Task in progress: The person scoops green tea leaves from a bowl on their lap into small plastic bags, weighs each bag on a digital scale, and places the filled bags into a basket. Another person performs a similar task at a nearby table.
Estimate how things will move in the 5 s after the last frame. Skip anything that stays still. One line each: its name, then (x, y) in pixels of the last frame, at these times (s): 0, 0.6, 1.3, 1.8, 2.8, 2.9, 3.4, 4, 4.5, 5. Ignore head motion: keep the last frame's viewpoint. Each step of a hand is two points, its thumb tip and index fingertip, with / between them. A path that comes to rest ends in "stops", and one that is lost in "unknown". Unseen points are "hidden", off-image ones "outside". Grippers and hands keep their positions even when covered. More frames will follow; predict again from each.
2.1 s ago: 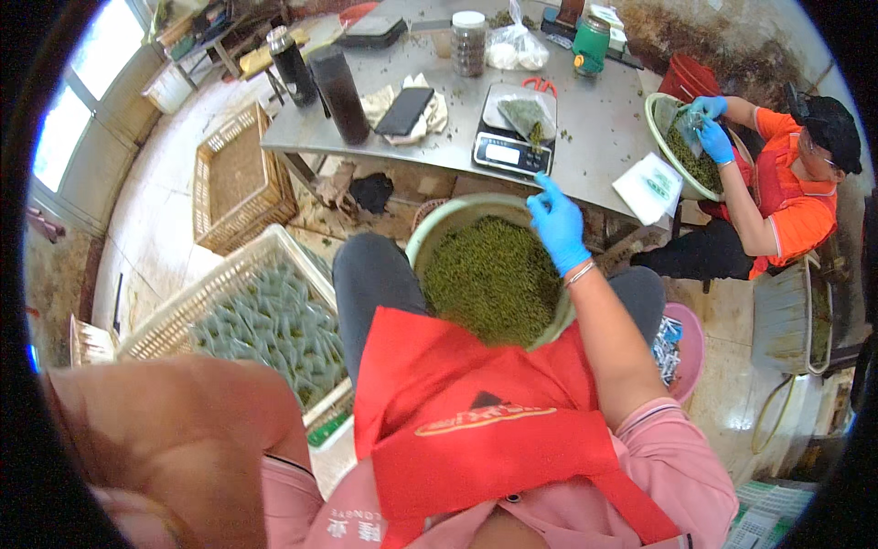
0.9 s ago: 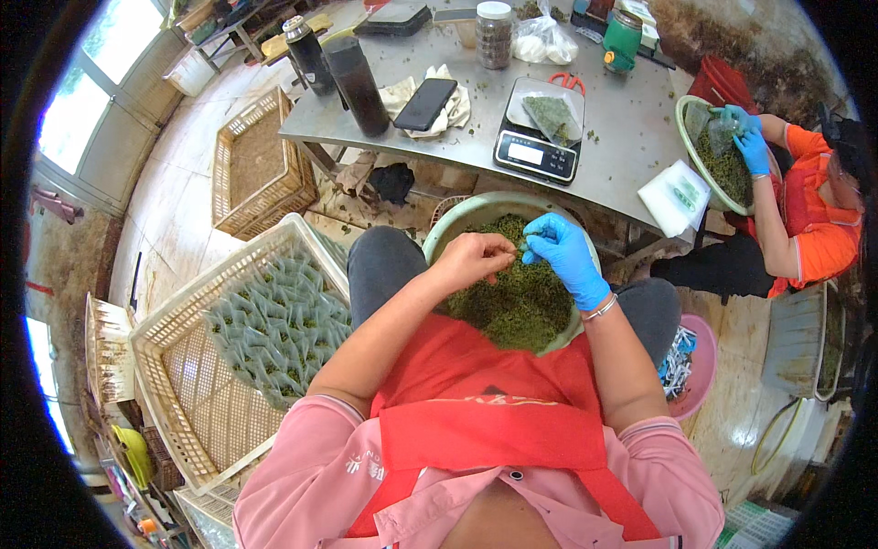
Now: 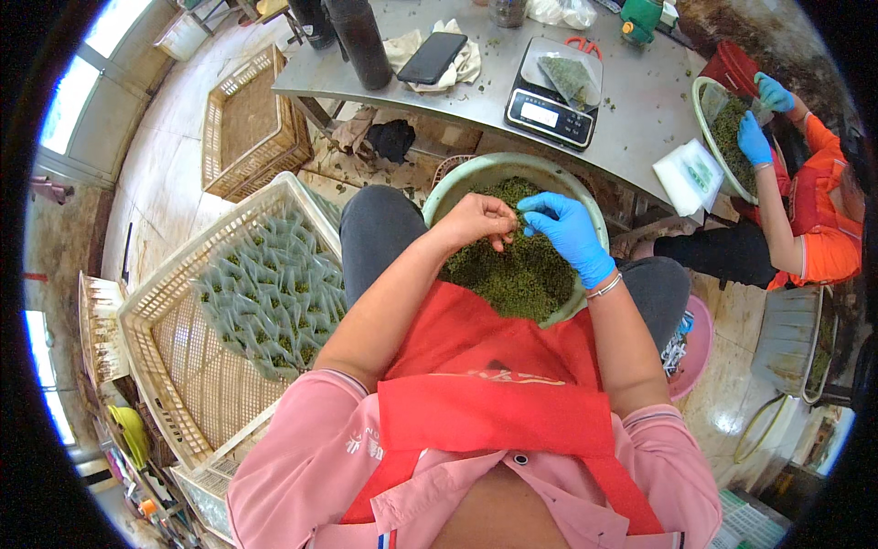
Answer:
small clear plastic bag of tea leaves: (568, 81) (568, 81) (563, 88) (561, 82) (482, 113) (479, 118) (450, 111) (415, 130) (196, 363) hidden
small clear plastic bag of tea leaves: hidden hidden hidden hidden (654, 107) (654, 107) (658, 115) (562, 90) (592, 74) (550, 77)
left hand: (514, 222)/(513, 224) (518, 224)/(520, 222) (520, 231)/(520, 219) (458, 126)/(454, 118) (468, 146)/(463, 105) (472, 143)/(461, 107) (466, 120)/(434, 108) (401, 128)/(401, 125) (194, 363)/(196, 369) (263, 355)/(258, 357)
right hand: (531, 215)/(524, 203) (588, 112)/(596, 102) (594, 107)/(601, 100) (572, 127)/(570, 108) (482, 142)/(477, 131) (492, 147)/(481, 131) (681, 132)/(683, 123) (594, 83)/(594, 74) (630, 72)/(632, 69) (575, 135)/(577, 119)

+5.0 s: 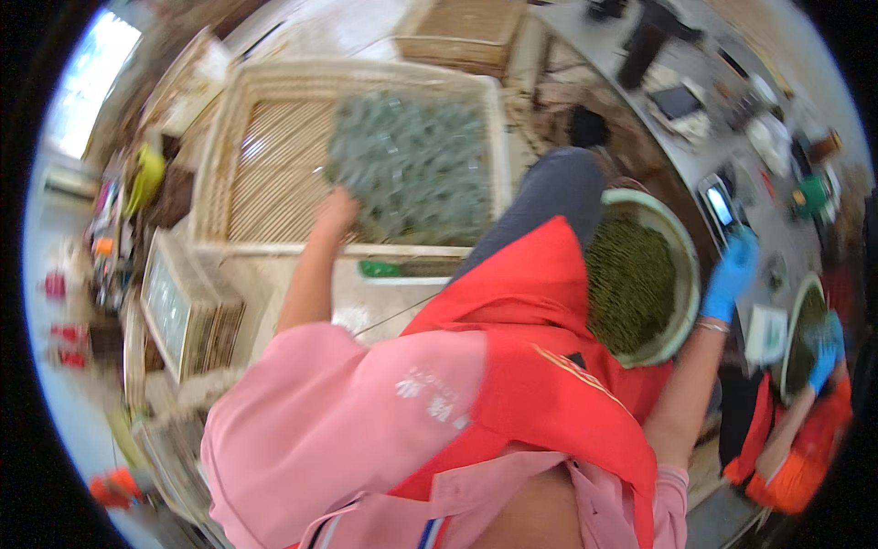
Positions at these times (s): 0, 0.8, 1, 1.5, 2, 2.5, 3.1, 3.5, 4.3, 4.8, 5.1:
left hand: (350, 201)/(341, 200) (630, 212)/(639, 202) (641, 214)/(643, 204) (634, 211)/(635, 201) (644, 261)/(647, 257) (635, 254)/(637, 248) (625, 268)/(633, 258) (647, 273)/(647, 272) (643, 272)/(639, 273) (639, 278)/(644, 264) (662, 186)/(662, 180)
right hand: (728, 239)/(736, 230) (654, 278)/(653, 274) (666, 271)/(665, 263) (623, 263)/(627, 260) (664, 270)/(664, 262) (730, 235)/(729, 225) (619, 279)/(623, 277) (670, 272)/(672, 267) (649, 282)/(649, 278) (729, 249)/(732, 236) (724, 239)/(727, 222)

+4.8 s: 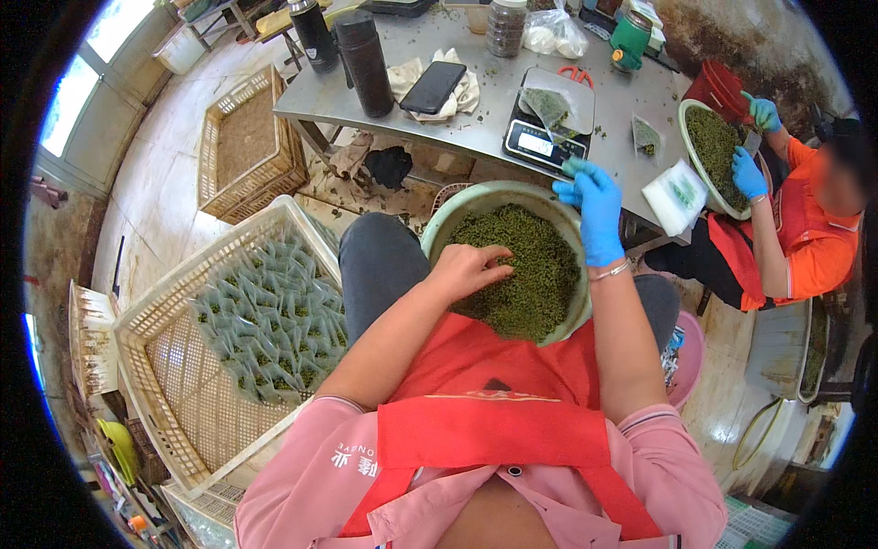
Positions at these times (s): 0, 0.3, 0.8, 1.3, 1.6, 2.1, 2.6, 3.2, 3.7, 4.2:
small clear plastic bag of tea leaves: (547, 108) (547, 108) (548, 107) (488, 138) (484, 135) (474, 144) (467, 151) (212, 394) hidden hidden
small clear plastic bag of tea leaves: (645, 137) (645, 137) (645, 137) (645, 137) (645, 137) (645, 137) (614, 93) (563, 111) stops
left hand: (510, 273)/(507, 255) (470, 179)/(469, 171) (481, 177)/(478, 172) (480, 169)/(469, 142) (481, 167)/(473, 135) (483, 163)/(462, 137) (466, 153)/(449, 142) (213, 390)/(207, 391) (283, 395)/(271, 397) (456, 282)/(453, 251)
right hand: (576, 175)/(571, 160) (567, 167)/(559, 149) (553, 145)/(552, 128) (492, 166)/(486, 159) (495, 164)/(482, 151) (581, 155)/(583, 134) (621, 113)/(616, 103) (519, 227)/(514, 217) (501, 303)/(508, 289) (529, 257)/(522, 252)

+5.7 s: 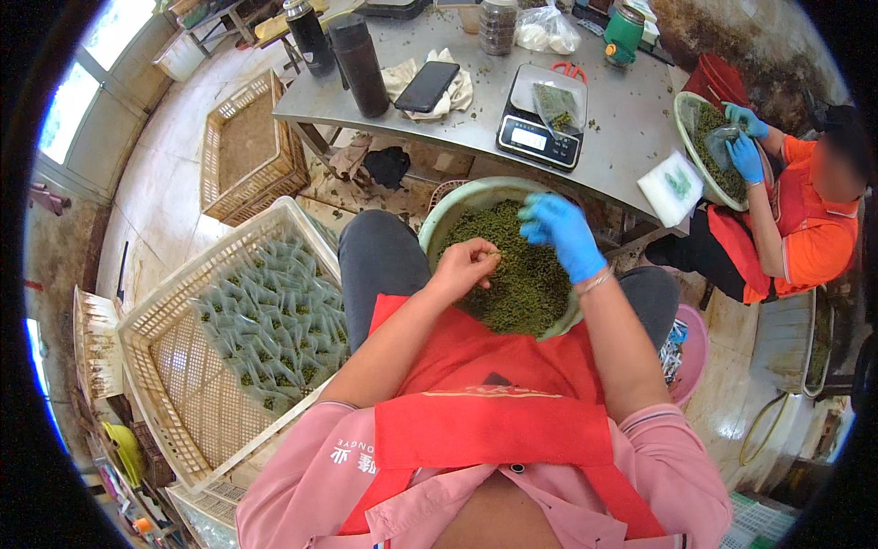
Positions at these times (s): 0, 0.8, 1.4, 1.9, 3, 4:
small clear plastic bag of tea leaves: (556, 106) (556, 106) (487, 116) (471, 137) (377, 159) hidden
left hand: (499, 258)/(498, 259) (478, 190)/(475, 174) (471, 155)/(456, 129) (469, 171)/(459, 135) (365, 163)/(371, 155) (257, 366)/(233, 354)
right hand: (538, 208)/(529, 201) (550, 205)/(553, 191) (508, 137)/(506, 134) (481, 165)/(473, 156) (540, 243)/(534, 228) (519, 272)/(513, 260)

